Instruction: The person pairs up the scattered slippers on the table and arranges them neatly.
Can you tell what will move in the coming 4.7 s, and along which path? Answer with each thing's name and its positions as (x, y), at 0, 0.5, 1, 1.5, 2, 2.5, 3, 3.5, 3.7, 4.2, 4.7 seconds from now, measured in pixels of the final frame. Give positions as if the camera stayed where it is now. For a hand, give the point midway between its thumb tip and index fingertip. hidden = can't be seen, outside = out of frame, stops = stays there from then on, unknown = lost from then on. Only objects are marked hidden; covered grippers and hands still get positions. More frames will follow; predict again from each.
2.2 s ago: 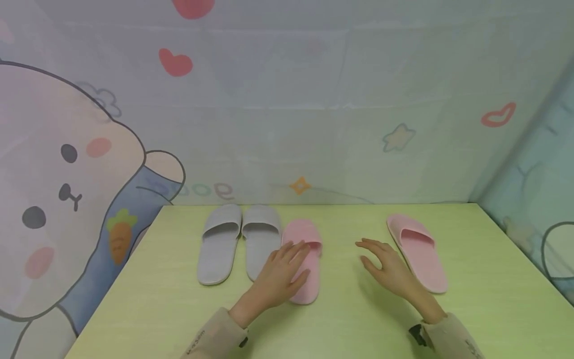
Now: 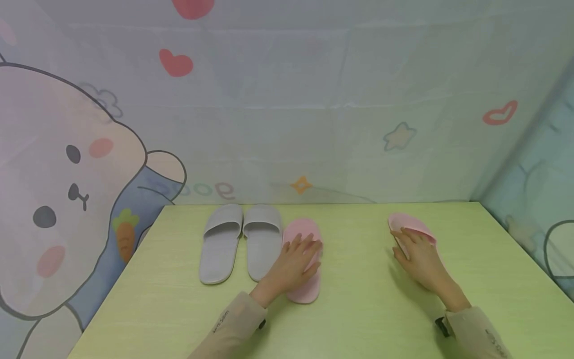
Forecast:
pink slipper: (420, 251) (419, 251) (420, 250) (420, 251) (420, 251) (419, 252) (419, 251) (418, 253) (417, 255) (413, 256) (409, 259)
right hand: (384, 237) (391, 233) (395, 231) (394, 230) (392, 229) (391, 230) (389, 234) (388, 233) (388, 234) (386, 237) (381, 240)

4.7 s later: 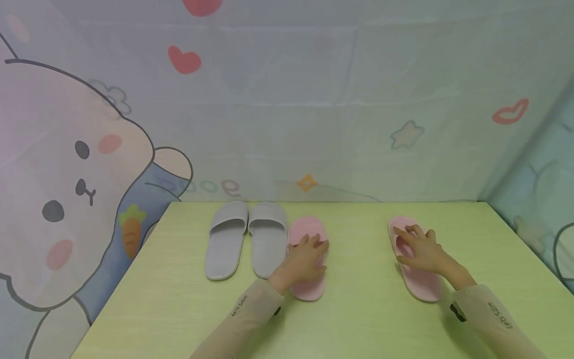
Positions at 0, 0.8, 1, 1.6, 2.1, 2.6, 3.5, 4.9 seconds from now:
pink slipper: (414, 258) (398, 262) (394, 264) (378, 267) (366, 266) (357, 263) (349, 260) (347, 253)
right hand: (387, 239) (372, 244) (369, 246) (355, 249) (344, 249) (337, 247) (330, 243) (327, 237)

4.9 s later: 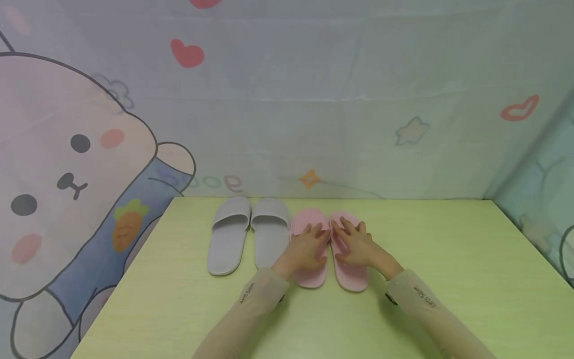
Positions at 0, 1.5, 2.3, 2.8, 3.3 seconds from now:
pink slipper: (310, 248) (311, 243) (311, 239) stops
pink slipper: (349, 250) (348, 245) (347, 238) stops
right hand: (329, 234) (328, 228) (327, 222) stops

